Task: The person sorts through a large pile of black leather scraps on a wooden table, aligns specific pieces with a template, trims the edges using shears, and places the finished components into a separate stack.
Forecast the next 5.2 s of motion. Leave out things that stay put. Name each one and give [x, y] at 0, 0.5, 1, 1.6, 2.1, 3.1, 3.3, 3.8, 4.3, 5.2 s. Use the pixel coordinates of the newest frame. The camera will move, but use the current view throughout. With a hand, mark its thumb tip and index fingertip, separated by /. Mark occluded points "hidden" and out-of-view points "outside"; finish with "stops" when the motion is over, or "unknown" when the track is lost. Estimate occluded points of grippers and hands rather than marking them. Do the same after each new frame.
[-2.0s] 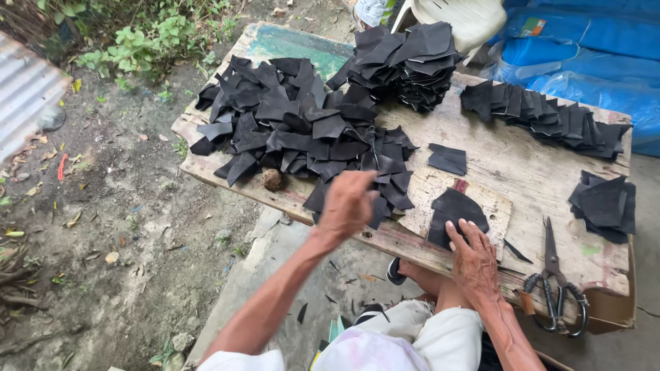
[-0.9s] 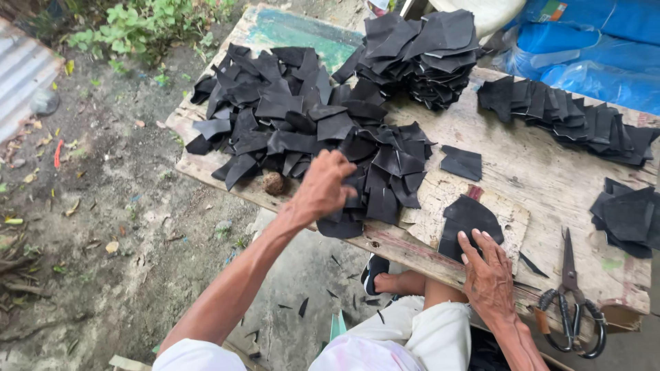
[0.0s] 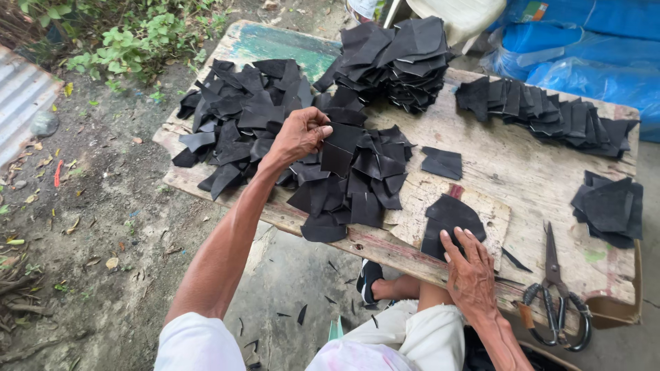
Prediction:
rounded black leather piece: [455, 215] [455, 215] [464, 225] [458, 228] [458, 229] [357, 180] stops
glossy oblong black leather piece: [339, 149] [336, 180] stops
angular black leather scrap: hidden hidden hidden hidden hidden hidden hidden [246, 75] [312, 140] [312, 140]
left hand: [331, 129]/[329, 126] [339, 162]/[340, 144] [453, 227]/[458, 203] [449, 214]/[456, 212] [444, 214]/[456, 210] [270, 103]/[252, 98] [282, 120]/[257, 103] [260, 81]/[238, 63] [297, 118]/[290, 101] [246, 118]/[256, 115]
right hand: [452, 259]/[444, 234] [449, 263]/[442, 237] [448, 269]/[443, 241] [431, 275]/[439, 242] [437, 284]/[435, 244] [457, 274]/[451, 238] [457, 273]/[450, 240] [454, 277]/[449, 237] [455, 270]/[451, 234] [451, 272]/[446, 232]

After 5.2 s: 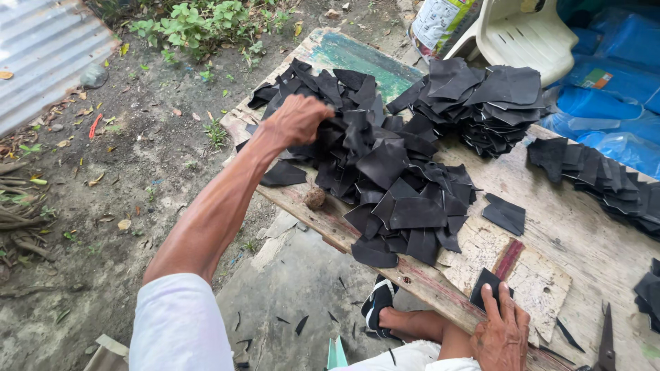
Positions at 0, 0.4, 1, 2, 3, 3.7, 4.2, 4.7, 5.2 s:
trapezoid black leather piece: hidden hidden hidden hidden [399, 146] [484, 264] [485, 276] stops
handful of black leather scraps: [335, 126] [365, 86] [355, 136] stops
left hand: [310, 122]/[321, 121] [334, 98]/[335, 89] [290, 102]/[285, 109] [281, 152]/[273, 152] [398, 138]/[401, 111] [497, 256]/[512, 260] [495, 255]/[509, 264] [490, 262]/[501, 260] [484, 257]/[496, 259]
right hand: [484, 329]/[487, 286] [486, 328]/[487, 288] [485, 331]/[486, 289] [481, 329]/[485, 289] [470, 334]/[479, 292] [464, 338]/[470, 295] [464, 339]/[470, 297] [487, 350]/[481, 301] [520, 340]/[499, 289]

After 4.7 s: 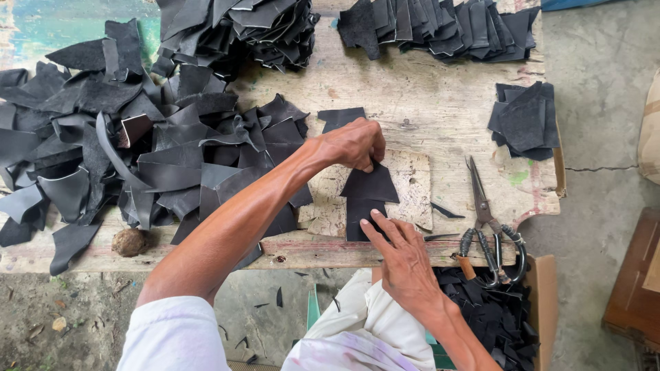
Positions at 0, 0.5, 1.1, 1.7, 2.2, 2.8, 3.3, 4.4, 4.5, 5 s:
small square black leather piece: [364, 220] [364, 220] [364, 220] [364, 220] [364, 220] [362, 221] [376, 220] [523, 112] [524, 107] hidden
trapezoid black leather piece: [370, 184] [366, 182] [366, 185] [367, 186] [367, 185] [370, 183] [369, 202] [521, 106] [523, 103] [531, 105]
left hand: [368, 168]/[378, 159] [361, 166]/[374, 160] [363, 170]/[374, 160] [360, 170]/[372, 159] [365, 186]/[369, 163] [362, 169]/[369, 162] [363, 256]/[364, 215] [373, 254]/[363, 204] [374, 253]/[363, 203] [364, 253]/[352, 203]
right hand: [392, 260]/[365, 222] [412, 237]/[374, 200] [380, 256]/[362, 216] [376, 257]/[360, 219] [380, 245]/[361, 217] [400, 253]/[368, 219] [415, 226]/[402, 213] [525, 112]/[540, 105] [533, 110]/[548, 104] [413, 202]/[419, 188]

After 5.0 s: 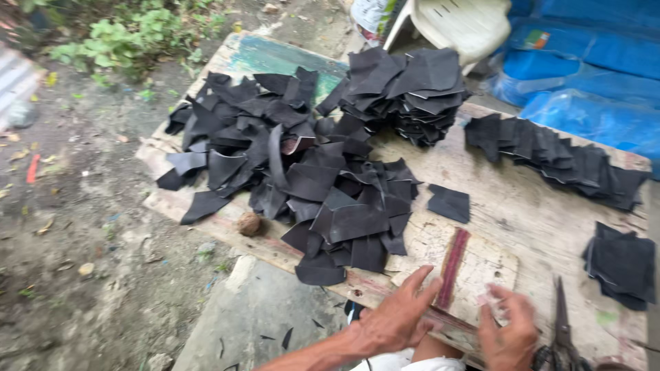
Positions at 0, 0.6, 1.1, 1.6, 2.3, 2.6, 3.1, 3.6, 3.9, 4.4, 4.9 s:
overlapped rectangular black leather pieces: hidden [321, 164] [434, 237] [458, 288] [456, 268] [452, 270] [452, 280] [450, 283] stops
left hand: [434, 329]/[439, 277] [314, 165]/[311, 156] [418, 232]/[410, 229] [442, 286]/[453, 264] [439, 266]/[436, 253] [436, 270]/[433, 257] [432, 274]/[433, 262] [437, 285]/[449, 264] [430, 283]/[447, 263] [435, 281]/[441, 263] [438, 295]/[441, 261]
right hand: [485, 302]/[495, 291] [456, 304]/[461, 292] [481, 303]/[479, 288] [470, 311]/[482, 293] [474, 324]/[478, 307] [480, 324]/[480, 308] [474, 312]/[479, 290] [459, 309]/[466, 279] [457, 308]/[465, 274] [464, 320]/[463, 275] [457, 313]/[464, 276]

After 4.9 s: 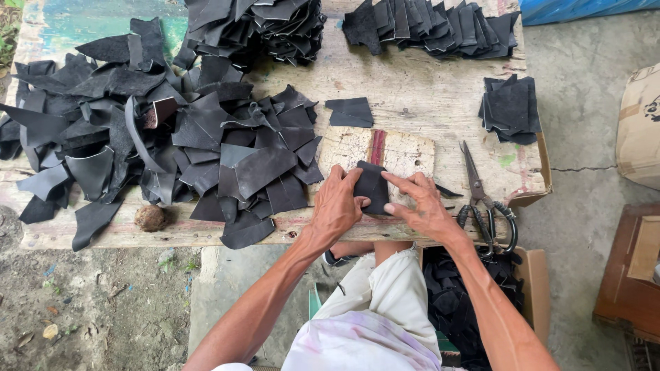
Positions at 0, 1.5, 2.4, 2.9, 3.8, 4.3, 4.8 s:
large metal shears: [478, 198] [479, 193] [420, 254] [405, 251] [417, 245] [471, 229] [466, 231]
overlapped rectangular black leather pieces: [371, 189] [375, 186] [378, 188] [384, 192] [380, 182] [378, 181] [386, 184]
left hand: [367, 202]/[360, 171] [384, 199]/[380, 171] [387, 194]/[381, 171] [393, 199]/[388, 176] [378, 181]/[375, 162] [362, 188]/[355, 178] [377, 194]/[372, 184]
right hand: [387, 211]/[383, 175] [483, 233]/[500, 208] [394, 286]/[398, 279] [380, 271]/[389, 265] [398, 266]/[402, 266] [447, 248]/[468, 261] [445, 248]/[462, 257]

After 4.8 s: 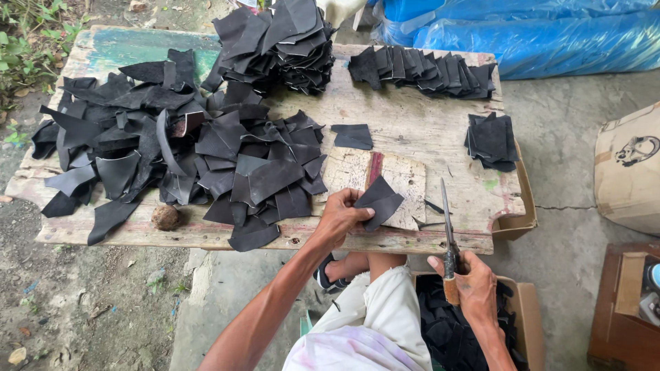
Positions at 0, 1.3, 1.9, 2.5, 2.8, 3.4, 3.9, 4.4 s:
large metal shears: [451, 245] [438, 237] [416, 245] [401, 271] [399, 265] [399, 264] [404, 264] [406, 264]
overlapped rectangular black leather pieces: [378, 202] [376, 246] [394, 219] [377, 210] [379, 211] [380, 212] stops
left hand: [370, 210]/[366, 202] [385, 236]/[397, 204] [403, 231]/[396, 208] [387, 210]/[384, 197] [390, 212]/[387, 198] [391, 213]/[387, 198] [392, 213]/[390, 198] [394, 214]/[393, 193]
right hand: [432, 260]/[448, 270] [423, 254]/[419, 258] [391, 249]/[397, 252] [384, 292]/[392, 287] [381, 284]/[388, 278] [379, 279]/[389, 280] [390, 280]/[392, 282] [397, 287]/[395, 287]

